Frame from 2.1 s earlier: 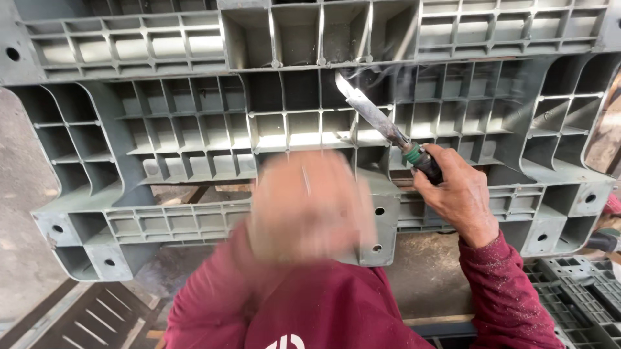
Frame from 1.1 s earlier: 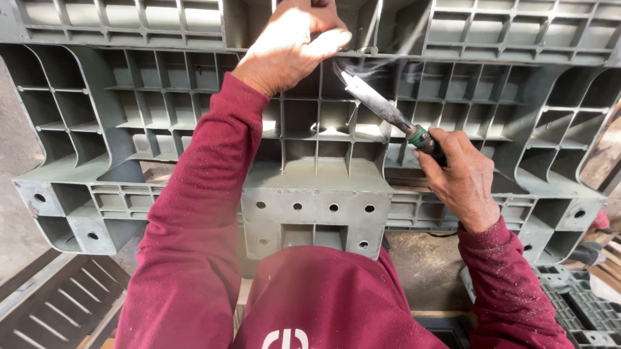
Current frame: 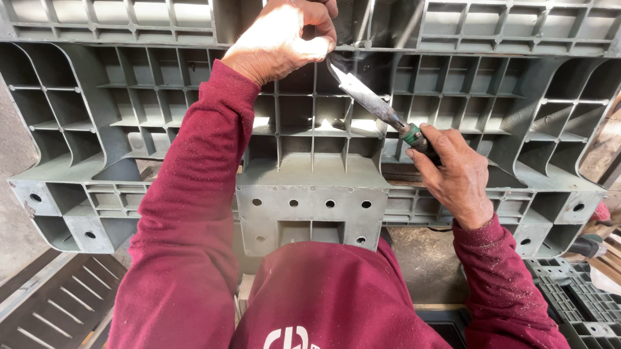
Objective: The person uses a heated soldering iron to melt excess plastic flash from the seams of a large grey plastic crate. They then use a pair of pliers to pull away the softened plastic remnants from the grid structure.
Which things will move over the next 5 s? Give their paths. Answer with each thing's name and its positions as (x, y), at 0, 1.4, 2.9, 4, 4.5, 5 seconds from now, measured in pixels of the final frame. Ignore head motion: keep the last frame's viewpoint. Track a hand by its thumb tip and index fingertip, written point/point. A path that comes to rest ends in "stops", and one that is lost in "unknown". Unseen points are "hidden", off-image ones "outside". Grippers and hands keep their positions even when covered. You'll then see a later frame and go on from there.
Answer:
soldering iron with green and black handle: (390, 116) (397, 111) (390, 120) (388, 126) (366, 150) (356, 150)
left hand: (333, 45)/(326, 44) (329, 53)/(324, 50) (331, 56)/(328, 52) (331, 37)/(337, 35) (363, 21)/(363, 14) (345, 17)/(367, 15)
right hand: (411, 151)/(422, 127) (417, 142)/(432, 114) (406, 153)/(421, 126) (407, 164)/(419, 138) (374, 198)/(393, 176) (357, 195)/(380, 177)

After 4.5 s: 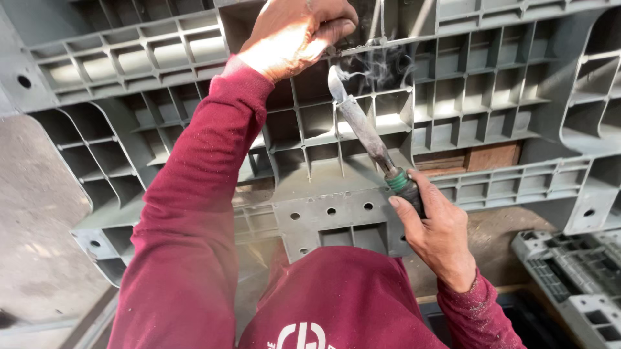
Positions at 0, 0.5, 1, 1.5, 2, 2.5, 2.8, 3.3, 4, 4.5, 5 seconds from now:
soldering iron with green and black handle: (378, 150) (368, 151) (372, 152) (370, 149) (397, 153) (427, 131) (432, 128) (417, 140) (414, 137) (389, 138) (402, 131)
left hand: (351, 27)/(351, 19) (333, 27)/(354, 20) (333, 35)/(353, 33) (332, 49)/(356, 50) (327, 44)/(345, 45) (327, 47)/(343, 49) (330, 51)/(345, 52) (331, 45)/(349, 42) (389, 179)/(394, 170) (411, 162)/(427, 155) (422, 163)/(436, 173)
right hand: (394, 196)/(410, 171) (378, 196)/(397, 174) (379, 195)/(394, 173) (377, 193)/(389, 174) (416, 194)/(431, 166) (462, 176)/(473, 134) (467, 173)/(477, 135) (450, 192)/(462, 157) (439, 176)/(437, 148) (415, 172)/(413, 138) (432, 169)/(428, 136)

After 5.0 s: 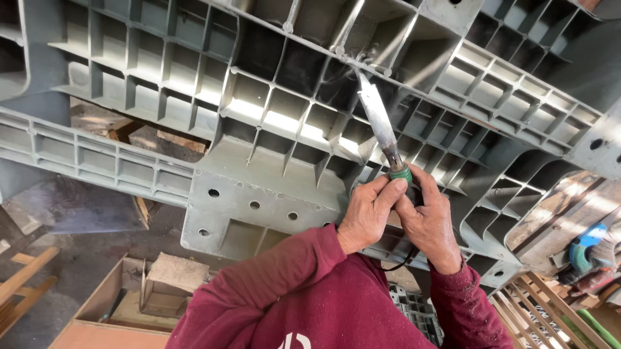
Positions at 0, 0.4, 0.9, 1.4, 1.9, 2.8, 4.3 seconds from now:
soldering iron with green and black handle: (390, 150) (391, 152) (392, 155) (392, 153) (396, 154) (398, 139) (393, 134)
right hand: (397, 193)/(407, 165) (399, 194)/(406, 168) (397, 196)/(406, 171) (397, 195)/(407, 170) (400, 197)/(410, 170) (404, 176)/(418, 145) (403, 176)/(411, 145)

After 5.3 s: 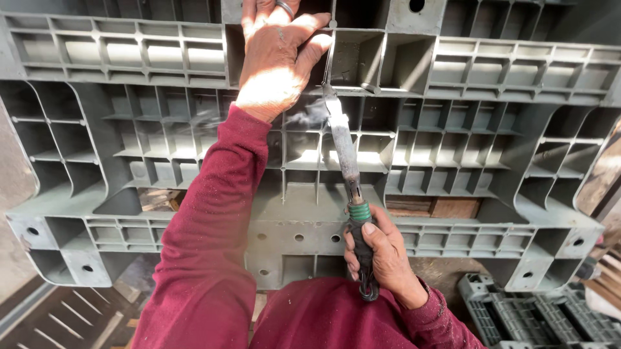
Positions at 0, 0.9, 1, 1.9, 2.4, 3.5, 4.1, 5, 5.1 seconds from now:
soldering iron with green and black handle: (353, 188) (332, 188) (331, 184) (394, 149) (394, 149) (401, 156) (402, 158) (413, 156) (415, 156)
left hand: (329, 40)/(327, 19) (323, 38)/(325, 20) (323, 40)/(325, 19) (332, 75)/(325, 84) (335, 81)/(327, 84) stops
right hand: (367, 224)/(353, 209) (342, 221)/(321, 204) (344, 222)/(324, 206) (412, 188)/(417, 152) (412, 187)/(416, 152) (417, 193)/(423, 161) (416, 193)/(425, 161) (431, 196)/(444, 159) (434, 195)/(445, 158)

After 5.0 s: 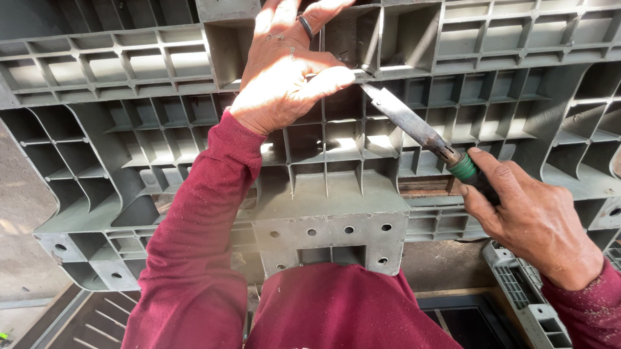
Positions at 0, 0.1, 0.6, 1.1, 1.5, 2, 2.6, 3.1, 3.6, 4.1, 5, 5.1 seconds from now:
soldering iron with green and black handle: (441, 148) (442, 147) (447, 147) (449, 149) (423, 154) (429, 147) (426, 147) (411, 141) (409, 144) (413, 144) (415, 146) (415, 153)
left hand: (342, 81)/(338, 83) (343, 82)/(338, 82) (343, 82)/(337, 82) (342, 82)/(335, 82) (343, 79)/(331, 83) (340, 81)/(327, 86) (340, 84)/(328, 87) (337, 83)/(332, 81) (338, 82)/(330, 83) (334, 82)/(326, 87) (337, 80)/(329, 82) (333, 79)/(333, 78)
right hand: (464, 191)/(478, 149) (468, 190)/(480, 148) (476, 190)/(485, 146) (476, 193)/(484, 151) (447, 194)/(451, 156) (450, 185)/(458, 147) (449, 186)/(455, 148) (431, 178)/(436, 141) (433, 177)/(437, 140) (434, 180)/(440, 144) (438, 183)/(442, 147) (436, 188)/(440, 151)

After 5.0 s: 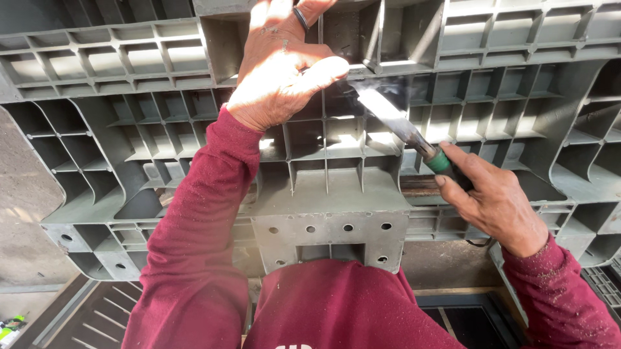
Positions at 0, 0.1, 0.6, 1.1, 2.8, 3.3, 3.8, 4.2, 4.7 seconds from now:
soldering iron with green and black handle: (417, 142) (416, 149) (419, 146) (439, 150) outside (548, 31) (511, 36) (511, 39) (515, 32)
left hand: (338, 72)/(330, 74) (335, 70)/(335, 70) (342, 74)/(329, 79) (343, 74)/(330, 77) (317, 11)/outside (342, 82)/outside (319, 58)/outside (338, 71)/(288, 22) (340, 78)/(277, 32)
right hand: (438, 181)/(444, 143) (436, 186)/(442, 148) (439, 182)/(446, 148) (458, 191)/(469, 154) (604, 167)/outside (604, 57)/outside (595, 49)/outside (600, 45)/outside (603, 44)/outside

